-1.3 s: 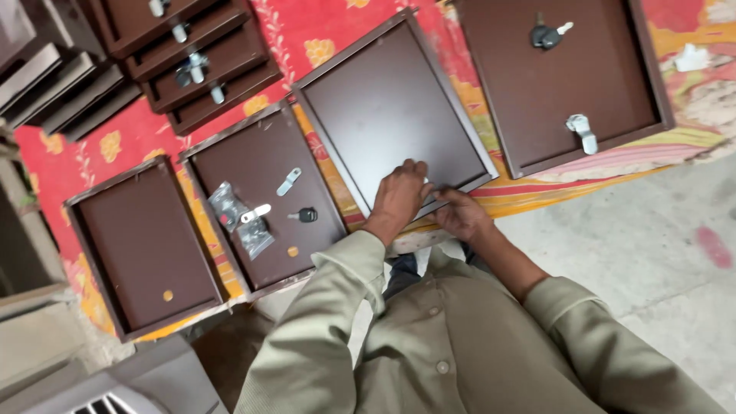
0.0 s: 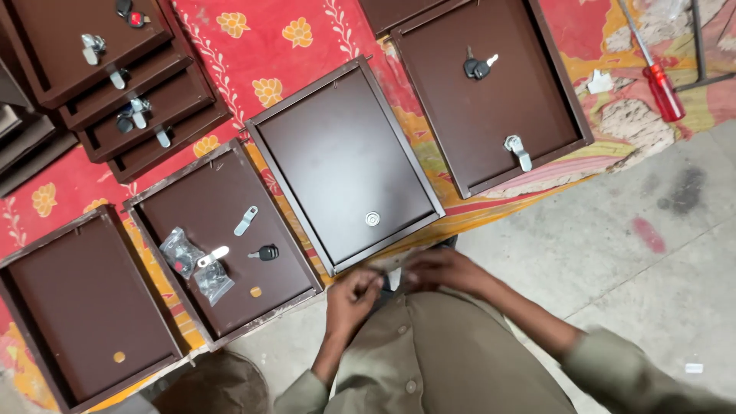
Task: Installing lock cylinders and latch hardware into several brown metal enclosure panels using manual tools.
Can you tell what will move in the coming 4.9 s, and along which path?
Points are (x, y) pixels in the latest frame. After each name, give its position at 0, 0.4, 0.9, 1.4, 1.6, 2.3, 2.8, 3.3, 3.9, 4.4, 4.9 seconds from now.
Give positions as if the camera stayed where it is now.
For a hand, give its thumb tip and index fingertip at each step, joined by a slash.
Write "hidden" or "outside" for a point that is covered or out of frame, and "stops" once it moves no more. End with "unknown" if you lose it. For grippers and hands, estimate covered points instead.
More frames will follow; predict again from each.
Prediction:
T-handle wrench: (698, 34) (682, 56) (534, 101) (382, 148) (351, 205) (334, 224) (269, 258) (312, 249) (308, 266) (359, 221) (329, 236)
silver lock cylinder with hex nut: (373, 219) (373, 219) (373, 219) (373, 219) (373, 219) (373, 219) (351, 237) (371, 233) (367, 233) (370, 231) (383, 225)
left hand: (378, 283)/(377, 279) (354, 279)/(365, 282) (376, 302)/(377, 290) (347, 228)/(320, 193) (360, 242)/(337, 194) (377, 265)/(355, 206) (377, 268)/(365, 208) (376, 274)/(368, 213) (380, 266)/(374, 210) (382, 265)/(352, 200) (383, 263)/(365, 208)
right hand: (416, 272)/(409, 263) (670, 143)/(682, 130) unknown

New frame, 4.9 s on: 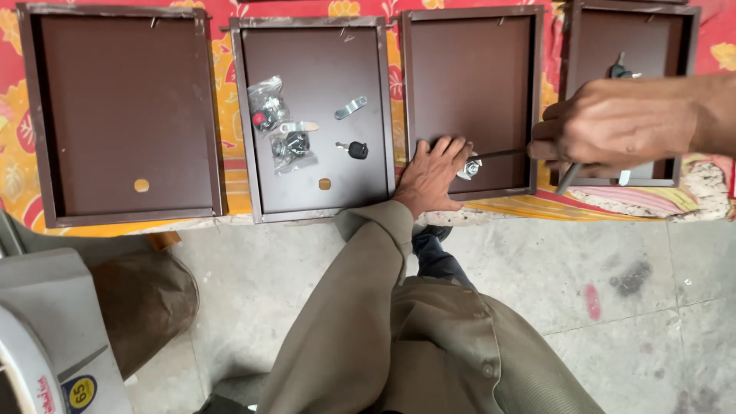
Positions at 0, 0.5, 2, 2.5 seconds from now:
T-handle wrench: (513, 152) (515, 173) hidden hidden
flat silver cam latch: (351, 107) (351, 107) hidden (445, 181)
silver lock cylinder with hex nut: (471, 168) (472, 173) (432, 148) (432, 148)
left hand: (458, 208)/(466, 143) (458, 214)/(467, 143) (346, 111)/(349, 92) (436, 188)/(435, 182)
right hand: (560, 164)/(571, 153) (540, 243)/(566, 190) (652, 205)/(646, 188) (443, 197)/(431, 189)

